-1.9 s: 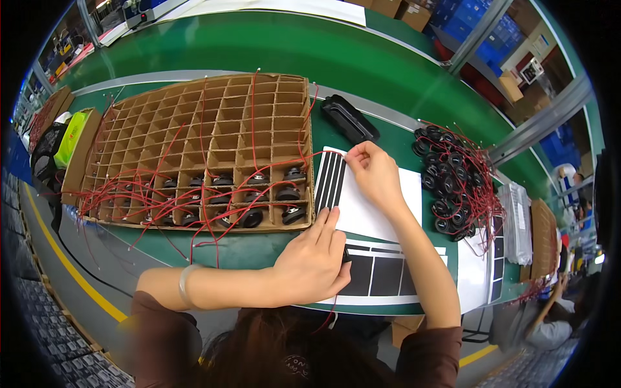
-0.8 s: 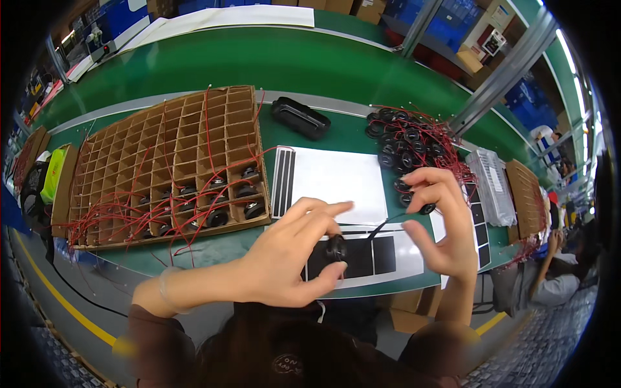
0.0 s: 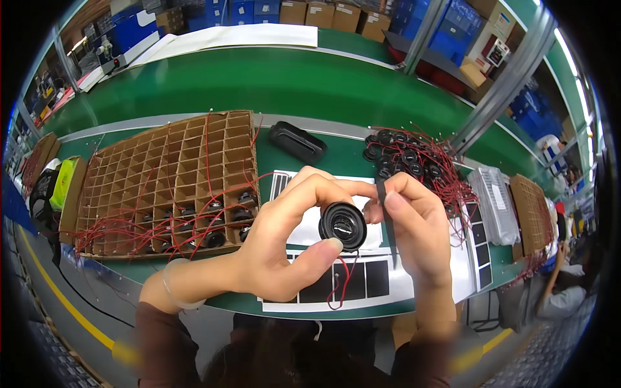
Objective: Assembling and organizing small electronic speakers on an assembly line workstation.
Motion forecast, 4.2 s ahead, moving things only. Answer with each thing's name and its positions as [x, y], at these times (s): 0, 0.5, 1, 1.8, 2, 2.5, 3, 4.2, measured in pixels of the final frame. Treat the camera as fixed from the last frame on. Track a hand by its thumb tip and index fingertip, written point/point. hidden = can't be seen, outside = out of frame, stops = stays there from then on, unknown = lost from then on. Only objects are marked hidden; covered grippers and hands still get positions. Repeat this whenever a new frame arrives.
round black speaker with red wire: [343, 226] [280, 130] [335, 180] [335, 181] [334, 183] [339, 187] [341, 190] hidden
long black foam strip: [386, 215] [422, 145] [374, 121] [372, 206] [369, 206] [384, 198] stops
left hand: [332, 246]/[346, 209] [257, 122]/[305, 129] [310, 164]/[345, 166] [319, 169]/[343, 166] [321, 175]/[347, 171] [325, 185]/[347, 171] [325, 190]/[350, 174] unknown
right hand: [389, 195]/[379, 194] [413, 177]/[418, 145] [339, 208]/[393, 107] [375, 201]/[386, 193] [372, 206]/[381, 195] [365, 206]/[382, 193] stops

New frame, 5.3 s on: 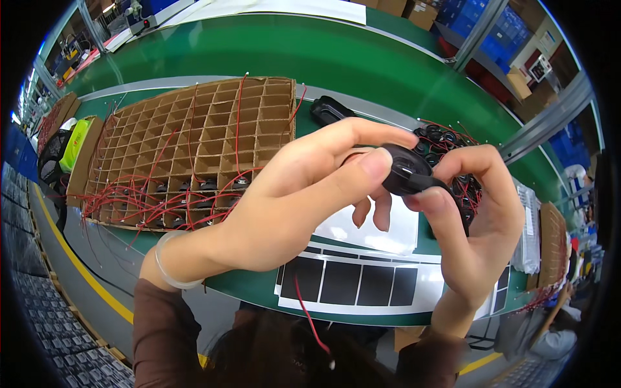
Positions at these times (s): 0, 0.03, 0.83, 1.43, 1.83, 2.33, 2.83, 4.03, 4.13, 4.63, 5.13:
round black speaker with red wire: [405, 169] [404, 169] [383, 159] [391, 174] [402, 209] [401, 198] [404, 198] [401, 168] [403, 177] [388, 145] [412, 203]
long black foam strip: [441, 185] [441, 184] [421, 189] [418, 209] [432, 230] [448, 156] [412, 216] [432, 203] [435, 207] [419, 215] [448, 227]
left hand: [386, 156]/[405, 151] [386, 155]/[404, 152] [375, 206]/[380, 115] [403, 212]/[401, 138] [398, 247]/[410, 183] [413, 256]/[421, 168] [391, 186]/[414, 173] [384, 206]/[400, 128] [383, 215]/[402, 135] [376, 180]/[384, 94] [382, 244]/[403, 158]
right hand: [423, 191]/[443, 168] [426, 188]/[441, 178] [385, 265]/[443, 157] [430, 216]/[445, 213] [433, 235]/[447, 223] [461, 239]/[482, 138] [410, 229]/[441, 198] [446, 205]/[463, 203] [444, 204]/[460, 199] [431, 252]/[457, 233] [460, 220]/[474, 204]

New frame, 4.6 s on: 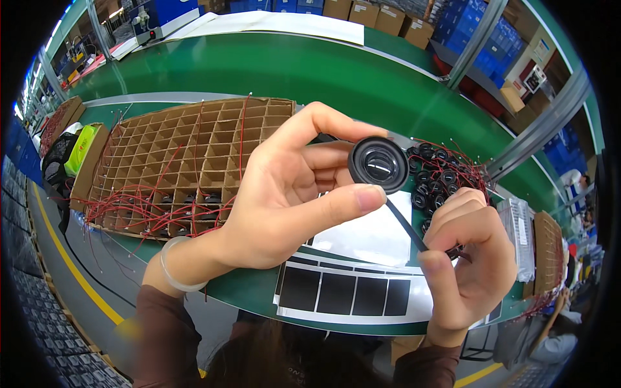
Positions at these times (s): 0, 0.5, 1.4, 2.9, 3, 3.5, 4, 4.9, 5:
round black speaker with red wire: [378, 165] [399, 214] [395, 210] [381, 167] [386, 177] [383, 168] [394, 193] [392, 195] [394, 199]
long black foam strip: [406, 225] [433, 235] hidden [413, 203] [415, 204] [415, 202] [424, 215] stops
left hand: [368, 195]/[376, 119] [373, 250]/[393, 176] [389, 211]/[392, 176] [371, 173]/[377, 141] [376, 192]/[385, 152] [379, 174]/[381, 145] [386, 203]/[394, 159] [384, 182]/[392, 171] [384, 187]/[392, 174]
right hand: [418, 258]/[442, 241] [444, 228]/[458, 215] [415, 270]/[451, 155] [434, 224]/[447, 209] [438, 209]/[445, 199] [432, 223]/[443, 209] [434, 214]/[443, 202] [394, 240]/[424, 186] [394, 233]/[423, 192]

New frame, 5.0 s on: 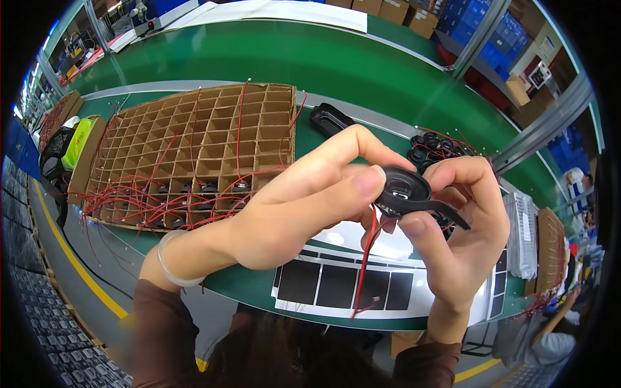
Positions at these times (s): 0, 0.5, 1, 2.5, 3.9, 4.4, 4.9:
round black speaker with red wire: [401, 191] [393, 168] [401, 168] [411, 209] [412, 199] [414, 198] [415, 205]
long black foam strip: [430, 206] [422, 202] [431, 194] [443, 202] [445, 194] [420, 155] hidden
left hand: [391, 178]/[398, 163] [387, 199]/[396, 127] [371, 197]/[396, 129] [382, 258]/[409, 163] [382, 243]/[401, 145] [374, 244]/[392, 148] [382, 248]/[388, 160]
right hand: [400, 229]/[432, 185] [420, 219]/[454, 184] [450, 189]/[456, 180] [436, 202]/[449, 194] [395, 243]/[431, 165] [417, 242]/[434, 156] [435, 232]/[437, 166]

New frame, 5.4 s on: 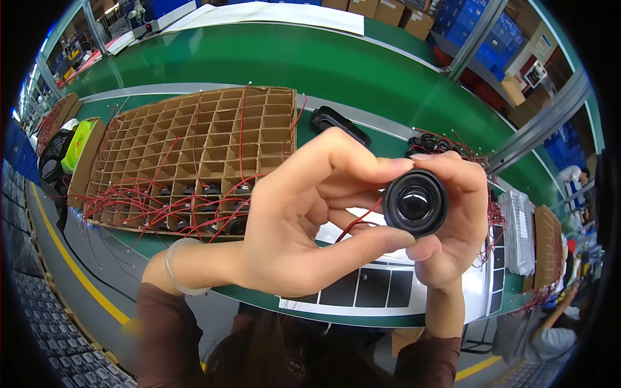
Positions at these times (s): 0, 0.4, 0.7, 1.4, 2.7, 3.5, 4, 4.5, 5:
round black speaker with red wire: [415, 203] [420, 214] [408, 227] [410, 226] [413, 219] [417, 243] [414, 245] [387, 307] [379, 297]
left hand: [381, 240]/[390, 154] [383, 217]/[397, 170] [379, 205]/[386, 178] [382, 202]/[382, 193] [383, 265]/[405, 173] [394, 266]/[434, 213] [392, 277]/[416, 207] [381, 324]/[396, 305] [379, 311]/[396, 275]
right hand: [376, 258]/[424, 152] [393, 272]/[430, 173] [389, 286]/[412, 191] [390, 280]/[419, 187] [453, 211]/[432, 186] [469, 255]/[438, 190] [538, 162]/[467, 156] [436, 287]/[435, 278] [413, 275]/[417, 268]

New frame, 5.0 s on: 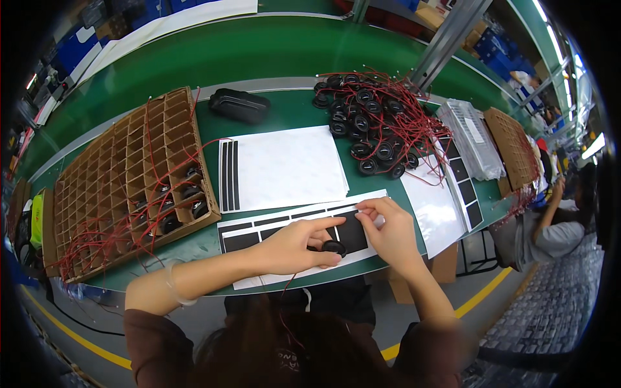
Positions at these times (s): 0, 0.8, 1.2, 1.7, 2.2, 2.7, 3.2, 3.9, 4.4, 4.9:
round black speaker with red wire: [333, 248] [333, 246] [335, 247] [336, 231] [269, 145] [196, 87] [84, 74] [231, 109] [243, 132] [246, 123]
small black foam piece: hidden [359, 214] [361, 214] [364, 199] [312, 154] [396, 84] [447, 45] [295, 136] [278, 123] [272, 141]
left hand: [337, 263]/[344, 221] [340, 254]/[344, 222] [341, 254]/[345, 222] [332, 227]/[343, 226] [252, 125]/[295, 136] [192, 105]/[191, 70] [99, 79]/[71, 66] [222, 134]/[229, 81] [247, 176]/[235, 87] [221, 126]/[259, 99]
right hand: [363, 215]/[364, 206] [362, 213]/[366, 209] [366, 213]/[369, 210] [372, 196]/[371, 193] [323, 143]/[322, 132] [336, 85]/[340, 77] [458, 48]/[457, 44] [309, 128]/[313, 112] [307, 101]/[319, 100] [288, 128]/[285, 112]

